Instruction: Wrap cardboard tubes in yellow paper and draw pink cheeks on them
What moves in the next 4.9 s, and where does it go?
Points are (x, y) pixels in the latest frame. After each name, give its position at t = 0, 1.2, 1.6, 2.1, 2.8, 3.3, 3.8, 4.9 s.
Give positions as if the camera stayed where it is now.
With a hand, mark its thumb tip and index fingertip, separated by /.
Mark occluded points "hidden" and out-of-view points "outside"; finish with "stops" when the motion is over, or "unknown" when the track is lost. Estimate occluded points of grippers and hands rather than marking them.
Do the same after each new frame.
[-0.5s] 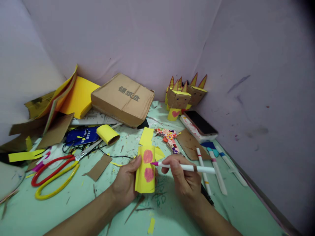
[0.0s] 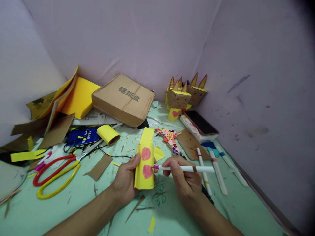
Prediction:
white marker with pink tip: (183, 168) (180, 170) (180, 171) (180, 170) (178, 173) (179, 170) (184, 168) (176, 166)
left hand: (141, 153)/(151, 156) (141, 153)/(153, 157) (143, 155)/(150, 154) (144, 154)/(151, 152) (145, 155)/(150, 154) (145, 154)/(150, 154) (144, 155)/(150, 155) (152, 187)/(154, 158)
right hand: (170, 162)/(162, 171) (168, 164)/(160, 175) (165, 166)/(158, 172) (166, 165)/(158, 175) (162, 169)/(157, 178) (167, 164)/(160, 176) (173, 162)/(164, 168) (159, 169)/(159, 151)

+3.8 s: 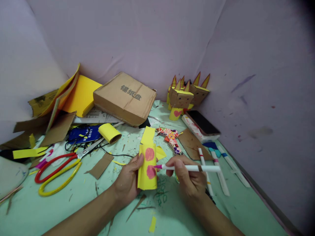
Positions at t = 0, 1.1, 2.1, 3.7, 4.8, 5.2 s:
yellow tube with two pink spots: (148, 167) (150, 170) (162, 159) (154, 156) hidden hidden
white marker with pink tip: (187, 168) (179, 171) (188, 156) (184, 156) hidden hidden
left hand: (146, 154)/(152, 154) (153, 186)/(156, 157) (153, 175)/(157, 155) (144, 160)/(141, 149) unknown
right hand: (175, 161)/(166, 168) (161, 169)/(161, 151) (175, 146)/(173, 139) (170, 165)/(167, 147) unknown

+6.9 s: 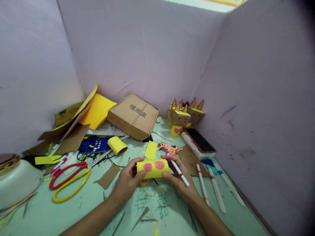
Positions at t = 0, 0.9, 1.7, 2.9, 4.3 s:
yellow tube with two pink spots: (153, 168) (142, 157) (132, 150) (131, 153) (139, 165)
white marker with pink tip: (179, 171) (179, 172) (153, 183) stops
cardboard animal figure with pointed ears and yellow body: (180, 121) (180, 121) (180, 120) (186, 155) (176, 165)
left hand: (147, 169)/(145, 161) (139, 161)/(133, 152) (131, 154)/(123, 147) (130, 152)/(122, 143) (137, 167)/(130, 157)
right hand: (165, 173)/(166, 160) (167, 174)/(166, 158) (174, 117)/(195, 110) (202, 140)/(180, 138) (176, 170)/(172, 150)

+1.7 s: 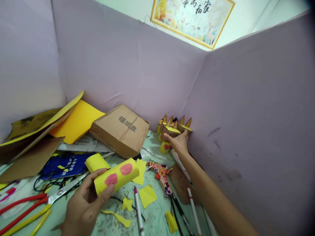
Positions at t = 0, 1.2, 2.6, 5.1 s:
yellow tube with two pink spots: (117, 176) (115, 181) (125, 202) (133, 194)
cardboard animal figure with pointed ears and yellow body: (170, 136) (178, 179) (167, 192) hidden
left hand: (115, 183)/(105, 171) (114, 182)/(105, 167) (122, 205)/(114, 188) (123, 190)/(124, 176)
right hand: (165, 134)/(185, 127) (195, 163)/(173, 160) (170, 204)/(164, 173) unknown

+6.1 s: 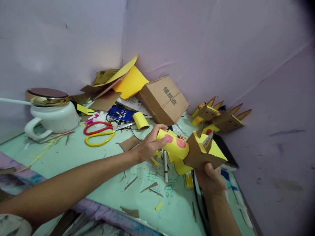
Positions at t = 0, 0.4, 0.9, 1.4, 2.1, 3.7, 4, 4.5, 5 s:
yellow tube with two pink spots: (173, 144) (183, 139) (200, 130) (224, 131) (243, 134) (187, 133) (190, 135) (177, 139) (184, 143)
cardboard animal figure with pointed ears and yellow body: (206, 152) (208, 151) (195, 155) (192, 155) (193, 156) (202, 146) (203, 147) (213, 145) (206, 142)
left hand: (171, 138)/(168, 130) (179, 139)/(180, 115) (209, 136)/(197, 107) (210, 136)/(197, 103) (212, 140)/(199, 108) (175, 134)/(169, 121) (176, 135)/(170, 122) (165, 138)/(160, 129) (161, 138)/(162, 131)

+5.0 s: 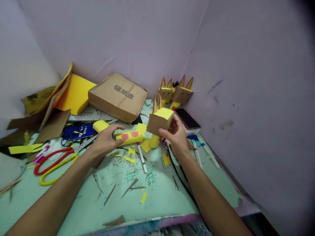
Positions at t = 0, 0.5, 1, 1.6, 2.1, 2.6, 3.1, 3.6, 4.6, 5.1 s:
yellow tube with two pink spots: (130, 137) (121, 133) (121, 133) (121, 133) (121, 133) (121, 133) (121, 133) (121, 133) (130, 133) (131, 141)
cardboard animal figure with pointed ears and yellow body: (160, 123) (160, 124) (146, 127) (151, 123) (153, 127) (155, 129) (156, 128) (156, 129) (168, 131) (164, 131)
left hand: (125, 139)/(125, 130) (109, 129)/(111, 124) (145, 141)/(142, 127) (151, 126)/(145, 115) (150, 130)/(150, 115) (153, 127)/(151, 111) (148, 122)/(152, 112) (150, 123)/(149, 110) (128, 139)/(133, 126) (126, 148)/(135, 135)
right hand: (159, 129)/(169, 113) (165, 133)/(169, 114) (142, 141)/(159, 118) (168, 128)/(167, 116) (146, 147)/(147, 138) (147, 148)/(147, 138) unknown

